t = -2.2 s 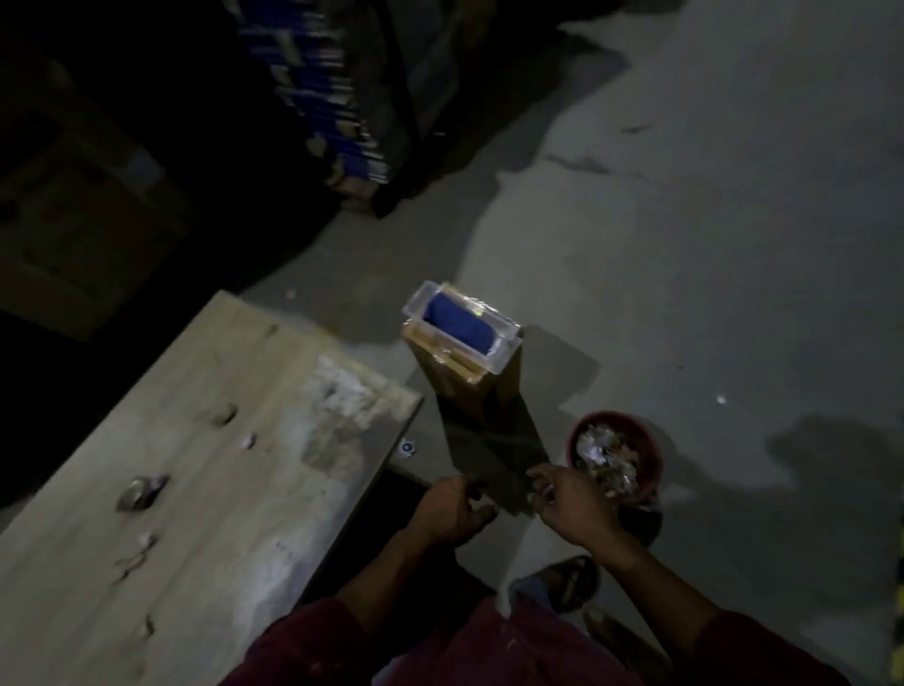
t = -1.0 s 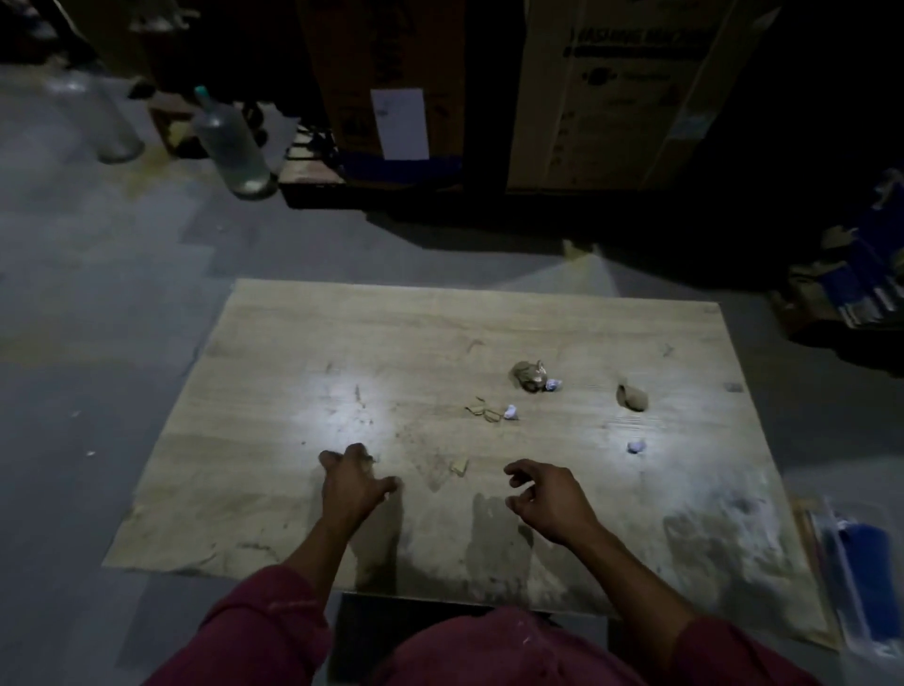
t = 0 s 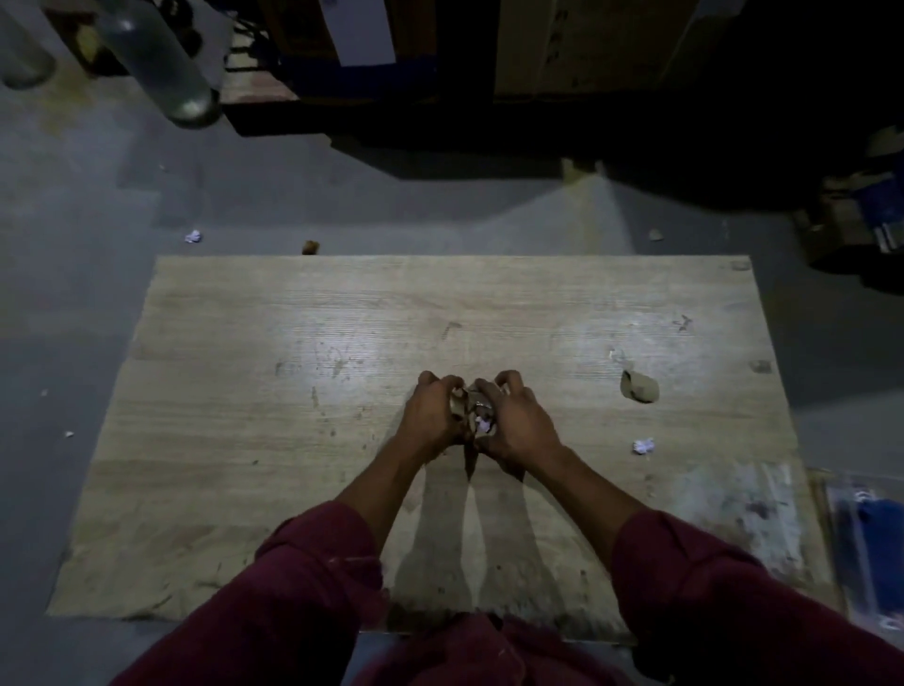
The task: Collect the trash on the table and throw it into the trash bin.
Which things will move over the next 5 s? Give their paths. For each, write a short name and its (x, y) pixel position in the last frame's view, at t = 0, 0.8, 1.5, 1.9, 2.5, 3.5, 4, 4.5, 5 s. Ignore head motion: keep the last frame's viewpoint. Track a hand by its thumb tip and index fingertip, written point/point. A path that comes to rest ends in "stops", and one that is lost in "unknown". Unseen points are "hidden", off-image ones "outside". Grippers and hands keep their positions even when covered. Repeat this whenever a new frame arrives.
crumpled tape and paper scraps: (475, 412) (462, 423) (497, 409) (560, 418) (625, 382) (570, 439) (711, 597) outside outside
small white paper ball: (643, 446) (643, 446) (643, 446) (643, 446) (698, 408) hidden hidden hidden hidden
left hand: (473, 434)/(464, 386) (455, 432)/(457, 429) (518, 373)/(516, 390) (576, 380)/(572, 402) (665, 394)/(635, 341) (590, 403)/(582, 421) (743, 546)/(752, 588) unknown
right hand: (472, 443)/(475, 384) (466, 433)/(470, 428) (501, 411)/(507, 383) (580, 410)/(588, 411) (690, 410)/(689, 394) (643, 450)/(631, 444) (766, 591)/(726, 563) unknown

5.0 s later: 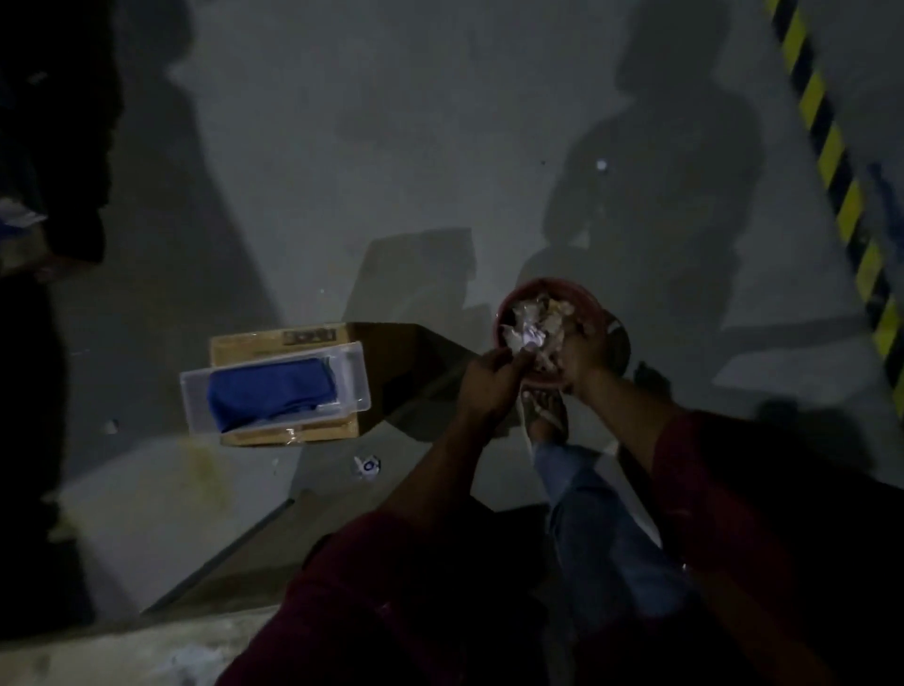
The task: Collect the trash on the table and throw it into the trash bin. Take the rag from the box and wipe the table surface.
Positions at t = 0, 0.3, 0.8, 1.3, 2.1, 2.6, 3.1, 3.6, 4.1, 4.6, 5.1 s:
blue rag: (271, 392) (271, 392) (271, 392) (271, 392) (271, 392) (281, 396) (287, 395) (203, 447) outside outside outside
left hand: (530, 347)/(532, 367) (500, 364)/(495, 386) (504, 374)/(504, 392) (319, 533)/(333, 515) (154, 633)/(158, 618) (138, 623)/(155, 609) (165, 613)/(177, 597) (149, 577)/(134, 573) outside outside outside
right hand: (563, 298)/(568, 319) (583, 296)/(585, 311) (572, 339)/(561, 338) (458, 443)/(445, 448) (184, 466)/(179, 463) (186, 435)/(212, 422) (197, 418)/(201, 427) (137, 468)/(142, 475) outside outside outside

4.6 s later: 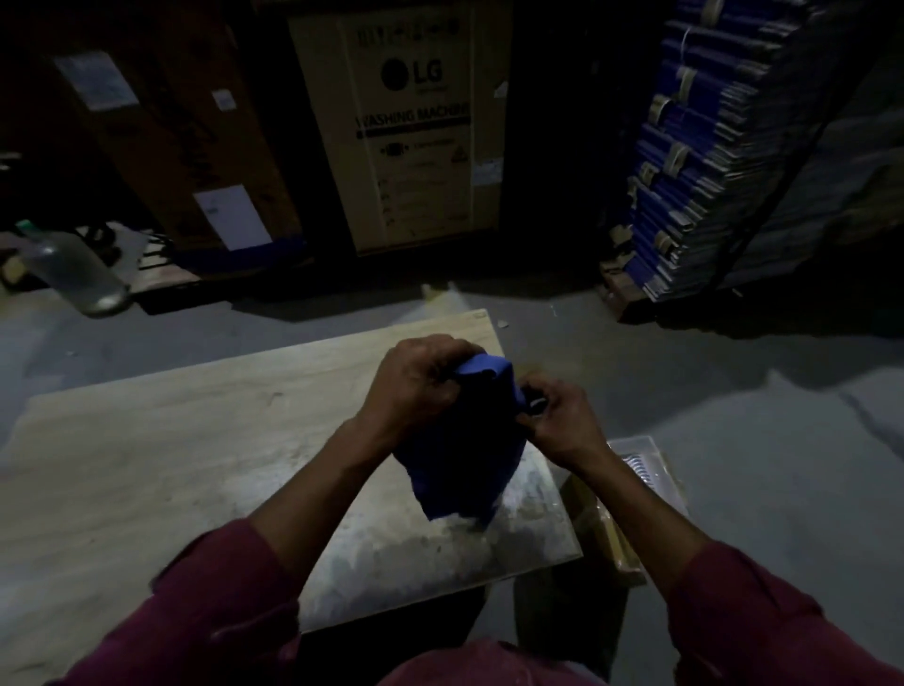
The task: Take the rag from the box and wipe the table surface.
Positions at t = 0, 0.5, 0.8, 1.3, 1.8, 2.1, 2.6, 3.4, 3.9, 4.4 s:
blue rag: (463, 441) (444, 477) (446, 526) (465, 529) (521, 533) (514, 518) (496, 471) (495, 473) (494, 446) (472, 366)
left hand: (463, 377)/(479, 356) (475, 513)/(489, 491) (492, 533)/(488, 532) (431, 483)/(430, 472) (424, 465)/(419, 448) (413, 436)/(401, 417) (414, 432)/(400, 410) (414, 432)/(400, 409) (414, 402)/(402, 392) (417, 398)/(403, 381)
right hand: (521, 423)/(516, 410) (513, 514)/(505, 499) (540, 573)/(531, 563) (437, 531)/(454, 496) (480, 545)/(507, 496) (481, 519)/(500, 472) (470, 476)/(477, 432) (473, 470)/(481, 427) (464, 436)/(478, 400) (444, 357)/(459, 332)

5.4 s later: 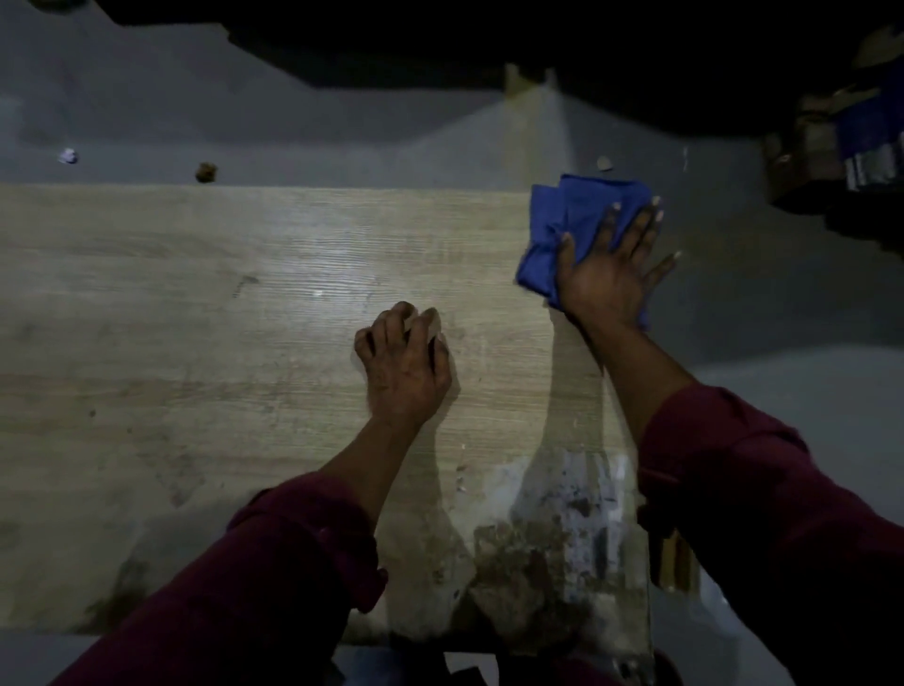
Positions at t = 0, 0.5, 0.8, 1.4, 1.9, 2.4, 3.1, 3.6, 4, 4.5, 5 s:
blue rag: (586, 248) (403, 282) (566, 305) (402, 363) (548, 414) (522, 486) (395, 558) (580, 627) (372, 598) (357, 601) (349, 582)
left hand: (435, 339)/(424, 316) (334, 341)/(315, 306) (336, 340)/(313, 303) (300, 337)/(299, 308) (339, 341)/(311, 302) (306, 389)/(293, 341) (258, 506)/(241, 454) stops
right hand: (569, 241)/(618, 217) (356, 326)/(377, 258) (514, 318)/(555, 264) (361, 391)/(369, 342) (498, 392)/(544, 364) (474, 491)/(501, 443) (365, 590)/(369, 536) (531, 587)/(591, 577) (335, 634)/(346, 570) (321, 640)/(327, 579) (307, 624)/(314, 555)

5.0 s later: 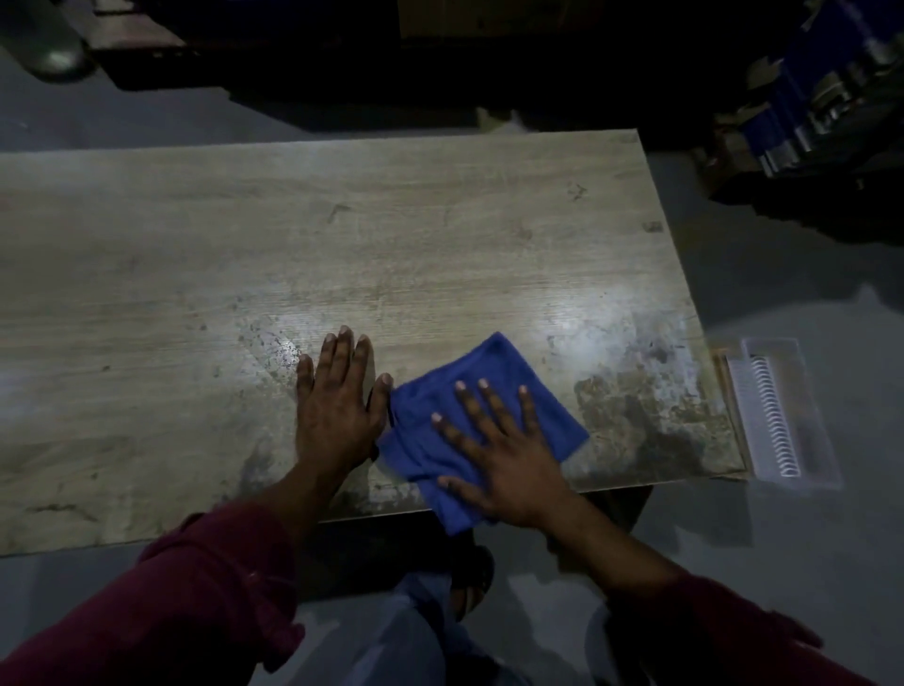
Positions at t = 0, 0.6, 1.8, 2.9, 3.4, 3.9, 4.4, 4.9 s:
blue rag: (480, 430) (481, 370) (474, 274) (471, 203) (443, 172) (361, 166) (351, 181) (408, 180)
left hand: (379, 378)/(356, 340) (371, 380)/(356, 341) (301, 293)/(295, 266) (302, 242)/(281, 207) (303, 242)/(281, 208) (294, 240)/(266, 211) (286, 237)/(255, 209) (282, 238)/(258, 209)
right hand: (445, 476)/(444, 411) (451, 406)/(452, 351) (430, 297)/(451, 249) (426, 196)/(467, 173) (394, 169)/(430, 143) (327, 188)/(335, 150) (325, 209)/(325, 173) (364, 194)/(390, 156)

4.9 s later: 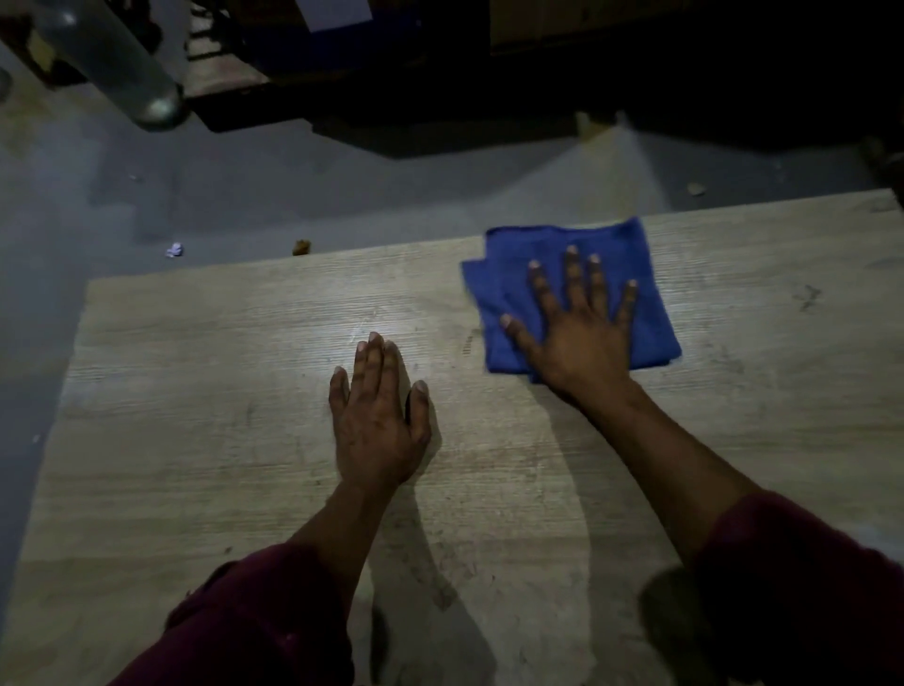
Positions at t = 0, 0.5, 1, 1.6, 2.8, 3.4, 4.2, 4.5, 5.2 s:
blue rag: (569, 298) (531, 344) (503, 393) (523, 447) (499, 592) outside (490, 641) outside (428, 616)
left hand: (414, 384)/(383, 345) (413, 386)/(384, 348) (398, 391)/(385, 350) (400, 401)/(383, 348) (398, 396)/(387, 356) (397, 398)/(389, 358) (285, 480)/(275, 433) (283, 481)/(274, 433) (282, 473)/(273, 431)
right hand: (512, 319)/(542, 264) (476, 376)/(497, 311) (461, 437)/(467, 369) (470, 473)/(493, 408) (445, 610)/(483, 548) outside/(468, 642) (418, 652)/(478, 581) outside/(345, 672) outside/(393, 615)

